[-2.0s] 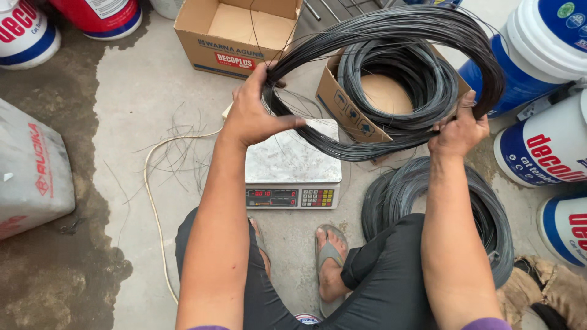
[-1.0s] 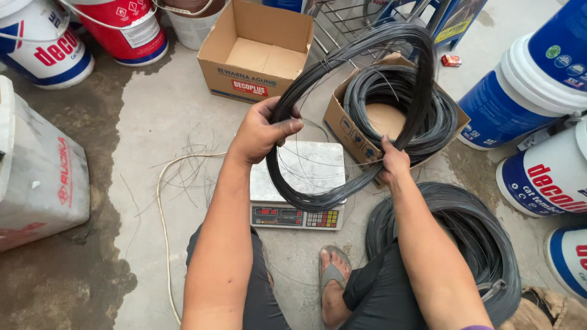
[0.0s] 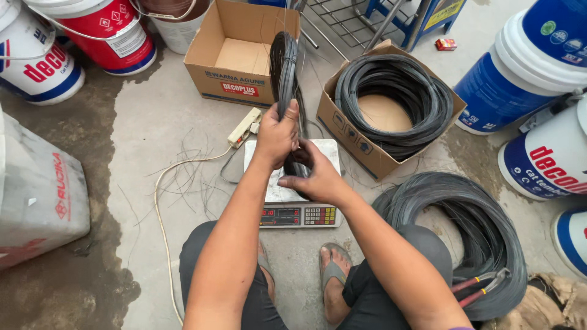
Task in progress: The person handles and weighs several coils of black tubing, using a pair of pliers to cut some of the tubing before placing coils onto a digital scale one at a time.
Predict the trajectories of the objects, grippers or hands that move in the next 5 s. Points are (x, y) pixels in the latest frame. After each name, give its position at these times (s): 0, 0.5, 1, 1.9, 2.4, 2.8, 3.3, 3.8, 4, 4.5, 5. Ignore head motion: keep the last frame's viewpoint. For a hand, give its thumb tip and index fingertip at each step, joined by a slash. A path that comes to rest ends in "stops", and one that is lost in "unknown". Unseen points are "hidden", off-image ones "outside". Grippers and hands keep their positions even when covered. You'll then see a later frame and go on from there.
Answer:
coil of black wire: (288, 103) (294, 103) (279, 143) (289, 158) (300, 154) (290, 160) (296, 175) stops
left hand: (293, 100)/(295, 113) (309, 105)/(310, 117) (298, 150)/(315, 129) (294, 144)/(281, 145) (298, 141)/(285, 141) (299, 142)/(283, 147) (323, 175)/(301, 164) (328, 179)/(328, 146) (324, 172)/(311, 145) (322, 174)/(310, 137) (320, 157)/(296, 150)
right hand: (279, 182)/(290, 139) (293, 165)/(297, 172) (315, 160)/(323, 159) (307, 162)/(313, 152) (315, 145)/(319, 152) (329, 138)/(328, 137) (354, 126)/(356, 126) (341, 122)/(339, 116) (348, 129)/(349, 100) (352, 123)/(350, 116) (354, 145)/(351, 140)

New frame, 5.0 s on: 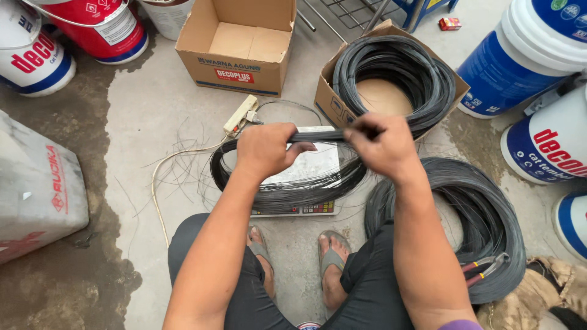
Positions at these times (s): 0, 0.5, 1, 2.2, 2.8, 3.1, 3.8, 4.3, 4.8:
coil of black wire: (289, 171) (285, 161) (291, 169) (292, 184) (282, 166) (284, 166) (294, 174) (287, 171) (279, 167)
left hand: (314, 148)/(288, 140) (302, 133)/(285, 141) (308, 149)/(287, 144) (311, 177)/(299, 161) (312, 149)/(300, 142) (296, 141)/(288, 137) (318, 165)/(304, 152) (303, 148)/(299, 139) (280, 147)/(280, 139)
right hand: (349, 134)/(346, 129) (310, 157)/(306, 159) (337, 181)/(344, 183) (407, 92)/(406, 90) (331, 153)/(326, 148) (275, 174)/(277, 171) (327, 133)/(334, 132) (325, 164)/(321, 159) (283, 176)/(286, 181)

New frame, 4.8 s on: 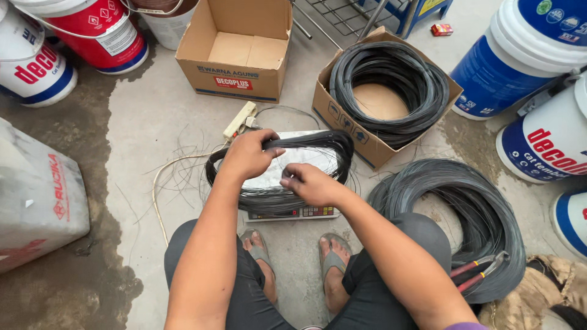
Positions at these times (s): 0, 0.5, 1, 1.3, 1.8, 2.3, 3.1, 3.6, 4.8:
coil of black wire: (280, 171) (280, 173) (293, 183) (287, 180) (280, 177) (268, 167) (290, 179) (285, 177) (277, 183)
left hand: (281, 151)/(280, 143) (287, 150)/(284, 143) (301, 174)/(296, 164) (299, 169)/(301, 153) (293, 159)/(298, 146) (267, 141)/(269, 128) (314, 173)/(314, 143) (301, 159)/(291, 152) (294, 175)/(292, 165)
right hand: (283, 179)/(286, 185) (352, 171)/(357, 182) (367, 111)/(364, 109) (343, 117)/(343, 114) (286, 178)/(314, 138) (314, 163)/(310, 170) (325, 130)/(328, 127) (289, 199)/(305, 163) (321, 139)/(320, 138)

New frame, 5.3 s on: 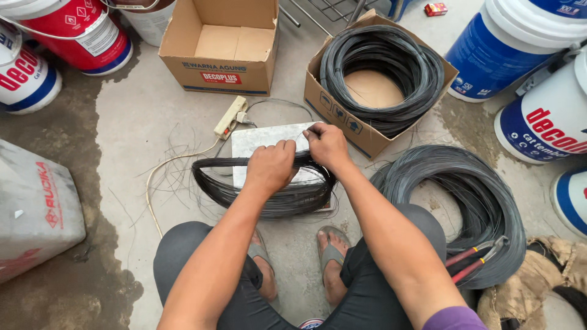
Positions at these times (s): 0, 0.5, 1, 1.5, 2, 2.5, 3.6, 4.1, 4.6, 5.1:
coil of black wire: (265, 184) (269, 182) (258, 174) (254, 171) (251, 176) (288, 178) (292, 168) (285, 169) (289, 182) (281, 172)
left hand: (290, 166)/(288, 152) (293, 170)/(291, 155) (279, 155)/(271, 147) (272, 151)/(262, 144) (282, 159)/(266, 154) (310, 161)/(311, 141) (298, 150)/(288, 140) (287, 145)/(284, 138) (306, 175)/(300, 143) (289, 150)/(284, 140)
right hand: (306, 132)/(305, 133) (305, 142)/(305, 139) (276, 191)/(291, 156) (280, 179)/(286, 181) (317, 132)/(317, 136) (317, 129)/(317, 127) (286, 177)/(300, 148) (306, 162)/(304, 163) (313, 134)/(313, 132) (312, 168)/(309, 163)

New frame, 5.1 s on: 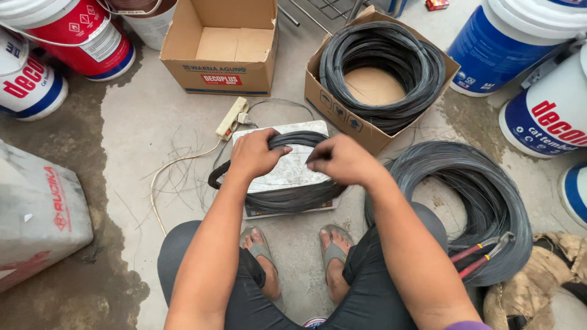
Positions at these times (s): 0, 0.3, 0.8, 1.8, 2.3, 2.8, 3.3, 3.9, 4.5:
coil of black wire: (279, 172) (278, 171) (277, 180) (279, 187) (283, 170) (281, 170) (284, 181) (275, 172) (272, 179)
left hand: (286, 150)/(281, 140) (284, 150)/(278, 143) (290, 162)/(278, 154) (298, 168)/(294, 154) (285, 151)/(281, 141) (287, 151)/(276, 139) (299, 168)/(300, 149) (278, 153)/(273, 144) (288, 164)/(273, 150)
right hand: (309, 167)/(305, 163) (285, 171)/(287, 169) (321, 133)/(320, 133) (307, 132)/(310, 133) (272, 170)/(281, 153) (322, 128)/(319, 129) (297, 147)/(299, 145) (280, 171)/(282, 171) (307, 134)/(311, 144)

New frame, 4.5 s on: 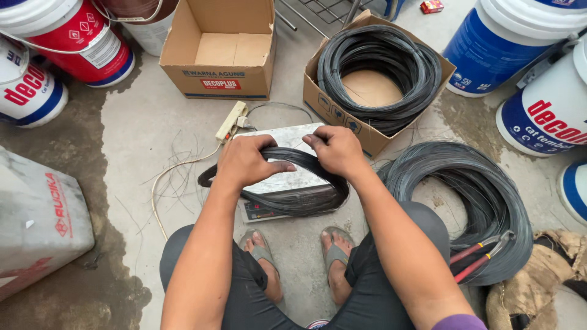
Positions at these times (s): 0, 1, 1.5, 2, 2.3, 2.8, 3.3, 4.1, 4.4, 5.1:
coil of black wire: (274, 181) (280, 173) (283, 174) (283, 182) (286, 187) (283, 180) (279, 185) (286, 184) (279, 176) (268, 163)
left hand: (289, 166)/(274, 152) (287, 154)/(282, 144) (288, 147)/(281, 146) (304, 169)/(293, 154) (308, 174)/(306, 159) (294, 162)/(288, 153) (304, 165)/(303, 154) (302, 169)/(301, 151) (289, 157)/(283, 145) (250, 147)/(248, 133)
right hand: (308, 136)/(311, 145) (284, 177)/(287, 161) (312, 146)/(315, 154) (306, 136)/(305, 143) (306, 151)/(304, 145) (288, 191)/(291, 171) (305, 156)/(308, 159) (299, 164)/(297, 164) (311, 179)/(311, 147) (301, 154)/(310, 153)

